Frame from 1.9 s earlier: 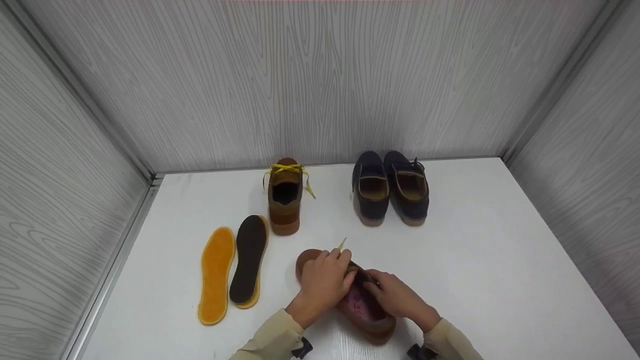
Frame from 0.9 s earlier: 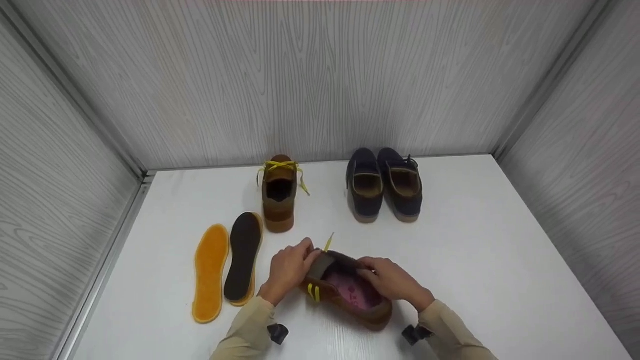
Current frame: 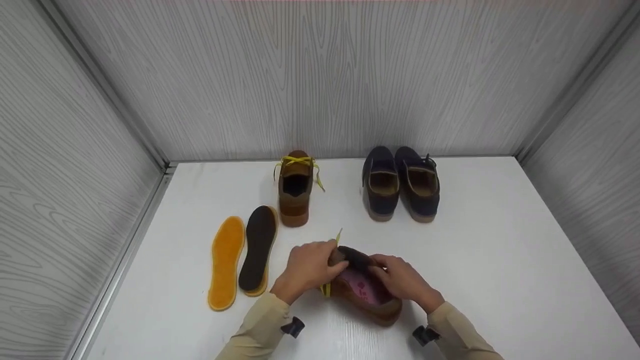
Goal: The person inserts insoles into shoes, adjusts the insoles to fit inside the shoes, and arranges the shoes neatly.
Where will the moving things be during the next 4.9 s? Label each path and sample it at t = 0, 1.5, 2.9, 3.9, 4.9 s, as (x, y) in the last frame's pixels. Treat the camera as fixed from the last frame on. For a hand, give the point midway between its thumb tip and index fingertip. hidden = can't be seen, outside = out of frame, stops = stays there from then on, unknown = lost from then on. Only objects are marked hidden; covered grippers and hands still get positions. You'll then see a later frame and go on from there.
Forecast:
brown shoe with yellow laces: (358, 286) (357, 253) (347, 248) stops
dark brown insole: (257, 249) (257, 249) (257, 247) (301, 260) (329, 250)
left hand: (332, 252) (283, 242) (252, 247) (293, 259) (308, 253)
right hand: (362, 261) (369, 261) (345, 262) stops

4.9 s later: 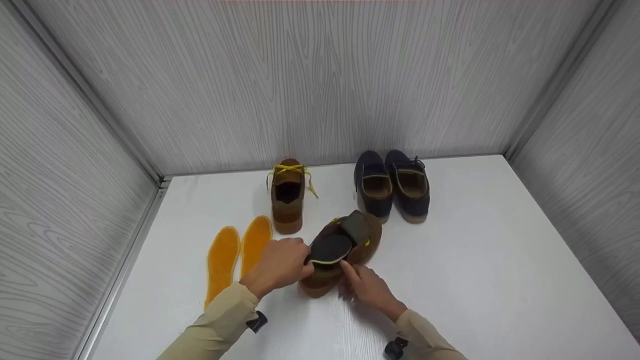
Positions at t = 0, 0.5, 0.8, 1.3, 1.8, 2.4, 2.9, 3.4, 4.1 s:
brown shoe with yellow laces: (343, 252) (344, 251) (345, 251) (347, 250) (347, 251) (345, 251) (344, 252) (340, 252) (341, 271)
dark brown insole: (320, 254) (333, 248) (339, 247) (346, 241) (346, 242) (340, 249) (339, 251) (331, 253) (343, 269)
left hand: (301, 259) (317, 254) (327, 248) (339, 248) (339, 249) (329, 264) (328, 261) (309, 243) (326, 276)
right hand: (337, 268) (338, 269) (340, 268) (341, 269) (341, 270) (341, 269) (341, 269) (339, 264) (355, 261)

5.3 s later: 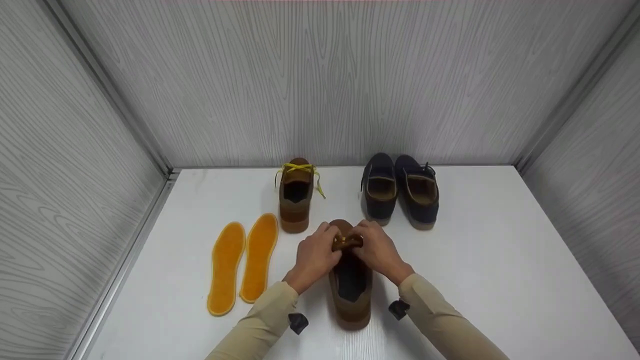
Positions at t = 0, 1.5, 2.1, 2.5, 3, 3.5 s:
brown shoe with yellow laces: (349, 275) (347, 274) (347, 273) (347, 270) (341, 217) (333, 194)
dark brown insole: (350, 280) (349, 289) (349, 283) (349, 279) (343, 227) (333, 198)
left hand: (336, 238) (341, 251) (331, 283) (330, 286) (323, 232) (316, 200)
right hand: (346, 237) (349, 249) (361, 274) (358, 279) (351, 231) (340, 201)

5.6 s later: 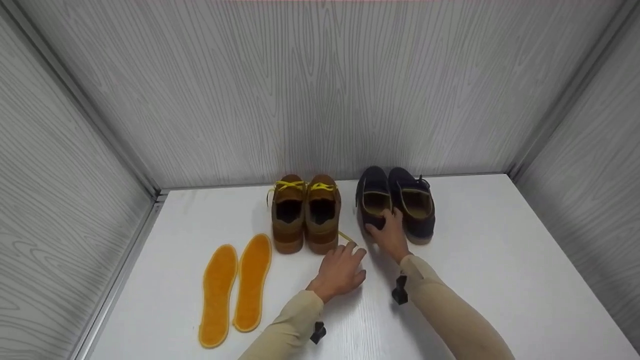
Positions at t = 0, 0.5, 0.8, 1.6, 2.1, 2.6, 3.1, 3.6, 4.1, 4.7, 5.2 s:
navy blue shoe: hidden (377, 215) (369, 248) (370, 295) (370, 296) (371, 296) (371, 295) (374, 295) (372, 294) (374, 295) (368, 294)

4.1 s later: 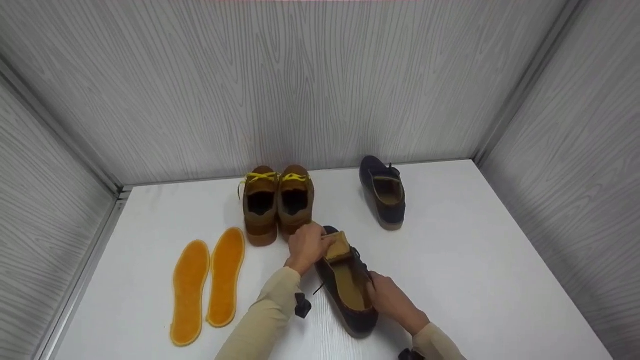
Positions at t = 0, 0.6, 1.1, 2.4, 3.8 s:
navy blue shoe: (346, 281) (347, 282) (342, 281) (320, 281) (321, 281)
left hand: (326, 237) (322, 258) (322, 282) (266, 255) (186, 292)
right hand: (360, 276) (358, 258) (359, 266) (317, 295) (317, 296)

